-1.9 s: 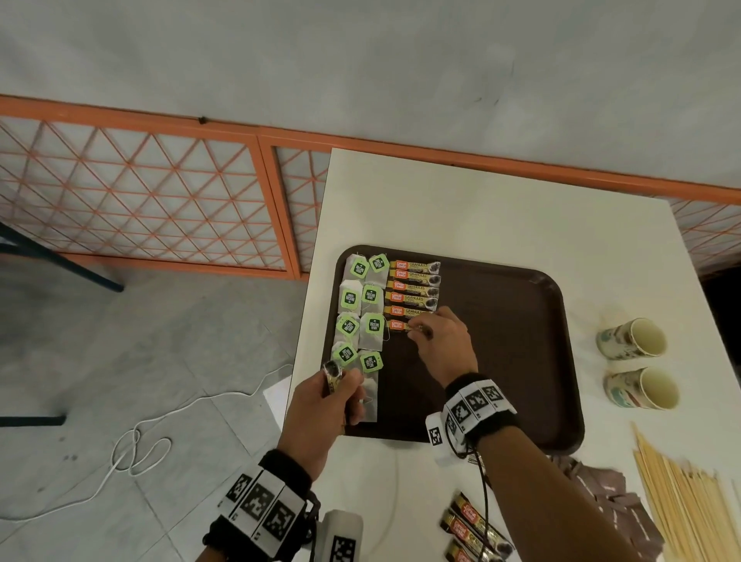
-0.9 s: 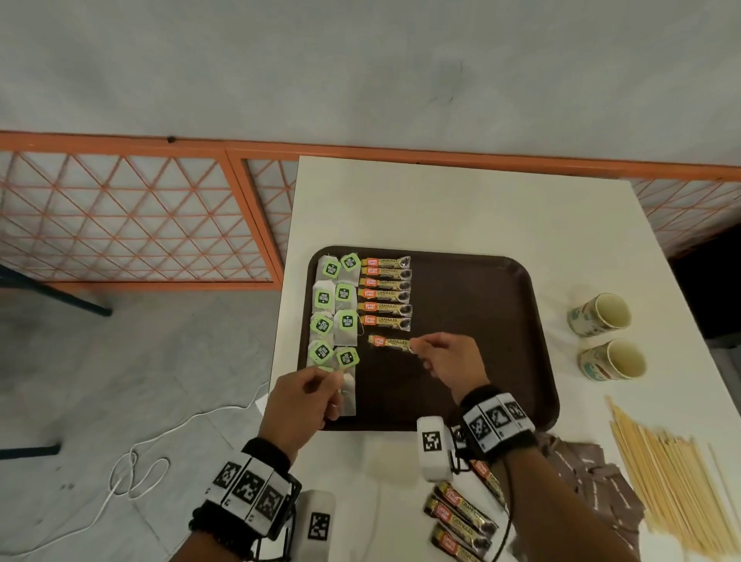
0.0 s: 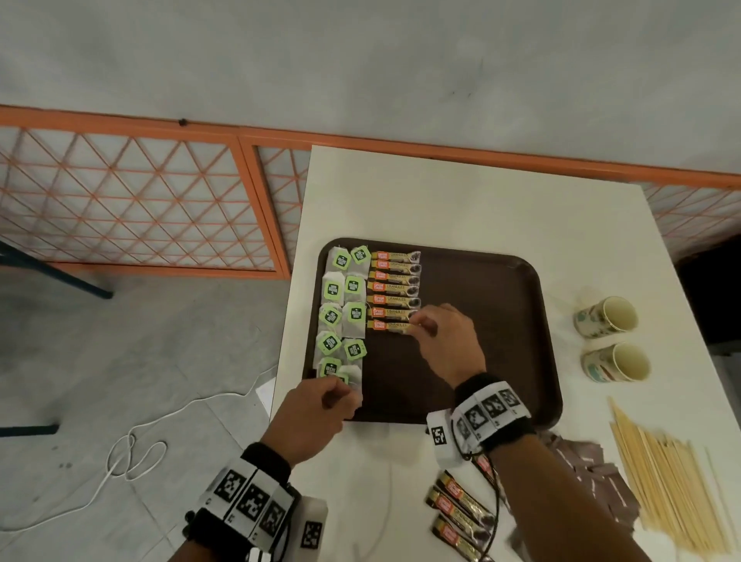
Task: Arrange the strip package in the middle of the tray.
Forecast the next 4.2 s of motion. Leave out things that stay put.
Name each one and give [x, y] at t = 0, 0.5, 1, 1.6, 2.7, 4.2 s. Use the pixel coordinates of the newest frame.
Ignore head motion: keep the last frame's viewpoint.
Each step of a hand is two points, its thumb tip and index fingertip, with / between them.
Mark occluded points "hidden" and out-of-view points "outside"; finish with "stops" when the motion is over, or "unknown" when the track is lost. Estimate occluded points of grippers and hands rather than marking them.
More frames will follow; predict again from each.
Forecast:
gold and red strip package: hidden hidden hidden hidden [411, 390] [392, 339]
left hand: [357, 392]/[356, 402] [477, 532]/[478, 494] [444, 545]/[442, 507] [379, 441]/[386, 459] [393, 382]/[393, 382] [318, 369]/[332, 385]
right hand: [411, 327]/[411, 324] [496, 482]/[497, 481] [479, 477]/[480, 475] [423, 498]/[432, 495] [428, 391]/[418, 382] [389, 346]/[390, 345]

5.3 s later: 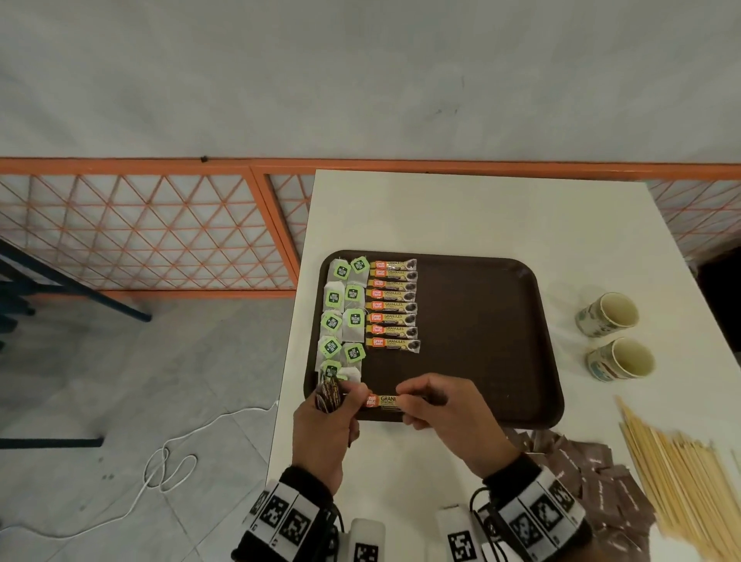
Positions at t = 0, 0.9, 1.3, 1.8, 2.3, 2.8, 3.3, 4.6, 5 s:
gold and red strip package: [389, 402] [393, 359] stops
gold and red strip package: hidden hidden hidden [380, 392] [404, 393] [399, 384] [389, 382] [388, 372] [388, 372]
gold and red strip package: hidden hidden hidden hidden hidden hidden hidden [413, 419] [401, 393]
left hand: [362, 386]/[359, 389] [316, 389]/[315, 399] [285, 369]/[312, 381] [348, 379]/[373, 382] [403, 426]/[403, 433] [340, 397]/[344, 406] [331, 403]/[330, 419] [387, 419]/[389, 428] [349, 412]/[351, 422]
right hand: [401, 398]/[397, 392] [389, 362]/[385, 364] [380, 361]/[383, 362] [387, 404]/[387, 421] [398, 407]/[396, 415] [412, 379]/[413, 375] [396, 384]/[393, 385] [426, 409]/[420, 418] [420, 391]/[418, 394]

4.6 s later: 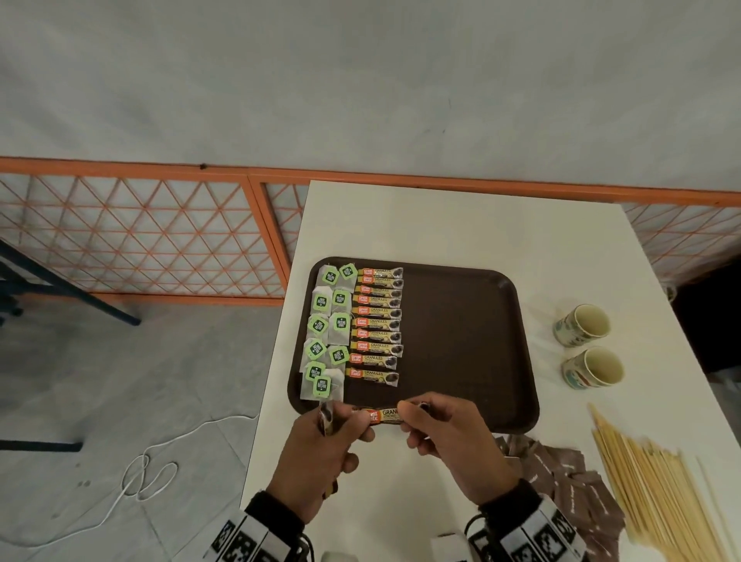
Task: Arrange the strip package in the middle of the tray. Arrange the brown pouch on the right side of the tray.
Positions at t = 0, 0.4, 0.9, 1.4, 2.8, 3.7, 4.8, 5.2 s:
gold and red strip package: [390, 415] [382, 394] [370, 395] [369, 388] stops
gold and red strip package: hidden [302, 428] [286, 423] [296, 423] [371, 402] stops
left hand: [365, 413]/[367, 422] [330, 409]/[332, 419] [311, 399]/[318, 418] [275, 366]/[319, 376] [310, 397]/[304, 417] [437, 474]/[423, 487] [527, 487]/[527, 462] [542, 488]/[526, 471]
right hand: [403, 405]/[397, 414] [400, 393]/[398, 395] [372, 399]/[370, 396] [350, 395]/[353, 395] [380, 401]/[381, 398] [567, 490]/[555, 500] [545, 490]/[540, 472] [555, 493]/[558, 492]

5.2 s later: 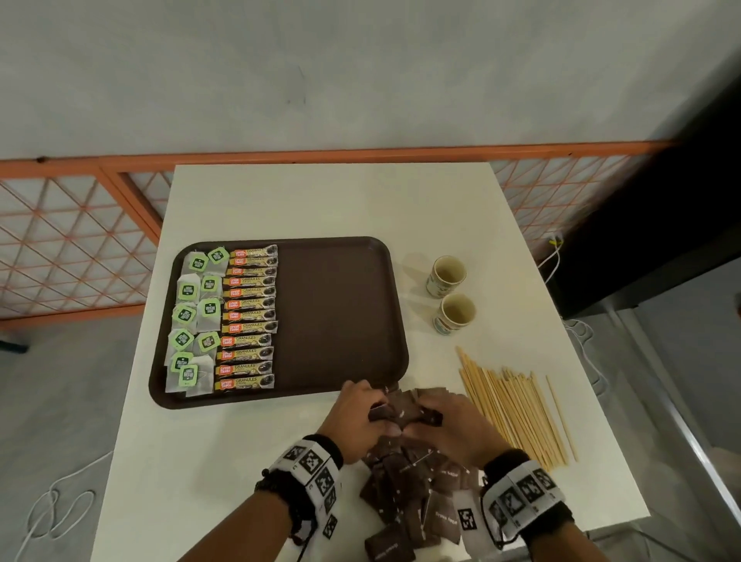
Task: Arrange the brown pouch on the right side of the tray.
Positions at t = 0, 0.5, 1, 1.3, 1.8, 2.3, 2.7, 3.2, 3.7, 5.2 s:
brown sugar pouch: hidden hidden [269, 359] [289, 328] [278, 315] [299, 274] [303, 263] [292, 257] [285, 251] [285, 251]
left hand: [400, 427]/[389, 416] [323, 380]/[331, 374] [281, 374]/[286, 363] [268, 370]/[275, 359] [255, 320]/[265, 319] [257, 340]/[265, 326] [234, 365]/[241, 348] [226, 354]/[236, 339] [213, 311]/[216, 297] [254, 294]/[271, 304]
right hand: [408, 429]/[413, 428] [359, 376]/[346, 383] [282, 354]/[286, 351] [308, 315]/[303, 326] [292, 310]/[295, 315] [312, 275]/[307, 276] [310, 261]/[318, 256] [295, 267]/[288, 257] [263, 269]/[266, 280] [283, 289]/[279, 293]

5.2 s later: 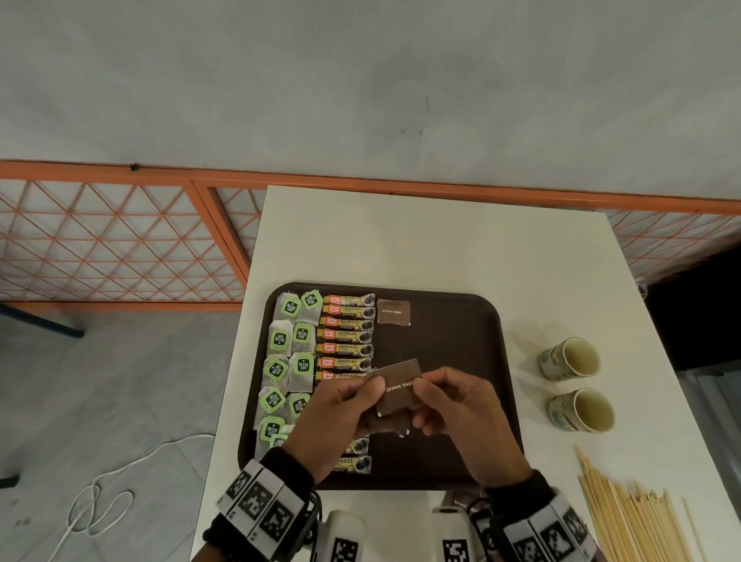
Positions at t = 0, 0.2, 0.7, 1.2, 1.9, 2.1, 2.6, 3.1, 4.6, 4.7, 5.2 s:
brown sugar pouch: [397, 386] [397, 383] [433, 323] [427, 313] stops
brown sugar pouch: hidden hidden hidden hidden [384, 395] [412, 389] [394, 407] [402, 347] [391, 337] stops
left hand: [379, 383]/[396, 394] [381, 384]/[391, 397] [350, 400]/[357, 398] [340, 402]/[348, 398] [364, 398]/[373, 380] [360, 407]/[372, 391] [383, 408]/[386, 420] [334, 418]/[338, 423] [323, 425]/[327, 429] [323, 427]/[327, 430] [321, 424]/[332, 421]
right hand: [417, 385]/[410, 388] [420, 383]/[408, 388] [446, 318]/[452, 322] [427, 322]/[418, 315] [389, 386]/[388, 402] [434, 384]/[417, 395] [406, 410]/[404, 415] [415, 347]/[426, 340] [421, 317]/[418, 309] [411, 325]/[408, 317] [396, 346]/[385, 335]

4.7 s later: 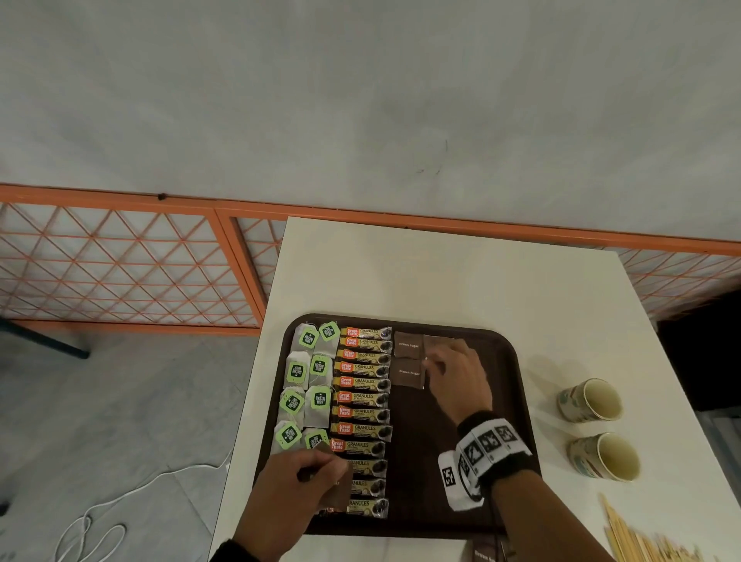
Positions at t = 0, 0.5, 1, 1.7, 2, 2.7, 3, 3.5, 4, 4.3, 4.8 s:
brown sugar pouch: hidden hidden [393, 438] [438, 373] stops
brown sugar pouch: hidden hidden [359, 444] [338, 456] [351, 454] [405, 453] [419, 400] [407, 398] stops
left hand: [343, 467]/[347, 470] [341, 464]/[353, 461] [386, 453]/[387, 428] [359, 450]/[362, 444] [348, 466]/[357, 428] [374, 431]/[378, 446] [351, 460]/[348, 481] [338, 489]/[334, 506] [416, 524]/[394, 554] outside outside
right hand: [428, 360]/[425, 352] [413, 382]/[403, 370] [408, 444]/[406, 451] [446, 373]/[450, 379] [451, 371]/[461, 374] [416, 443]/[411, 447] [426, 402]/[425, 407] [412, 395]/[420, 400] [532, 480]/[540, 487] outside outside

